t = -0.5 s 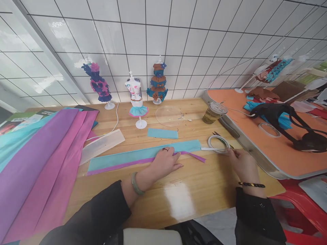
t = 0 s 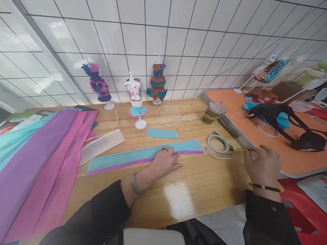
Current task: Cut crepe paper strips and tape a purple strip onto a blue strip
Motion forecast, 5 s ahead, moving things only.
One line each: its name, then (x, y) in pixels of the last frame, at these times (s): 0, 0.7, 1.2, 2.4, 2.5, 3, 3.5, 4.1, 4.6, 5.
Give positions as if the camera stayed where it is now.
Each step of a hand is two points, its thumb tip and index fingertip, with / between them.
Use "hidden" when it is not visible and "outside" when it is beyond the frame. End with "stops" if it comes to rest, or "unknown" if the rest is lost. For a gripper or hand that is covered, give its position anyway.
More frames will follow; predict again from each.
white tape backing strip: (239, 150) (250, 155) (248, 154) (247, 153) (248, 154) (249, 154) (249, 154) (250, 155) stops
right hand: (245, 149)/(246, 151) (186, 154)/(184, 151) (196, 156)/(193, 153) (204, 153)/(203, 151) (204, 152)/(203, 149) (199, 146)/(201, 145) (205, 146)/(205, 144) (204, 147)/(206, 142) stops

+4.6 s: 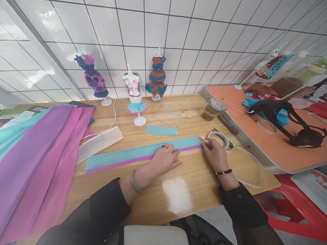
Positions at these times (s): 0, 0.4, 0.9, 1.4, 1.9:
white tape backing strip: (250, 154) (251, 154) (246, 153) (254, 160) (255, 162)
right hand: (203, 144)/(205, 139) (204, 144)/(206, 138) (186, 159)/(180, 149) (194, 157)/(196, 144) (191, 158)/(194, 144)

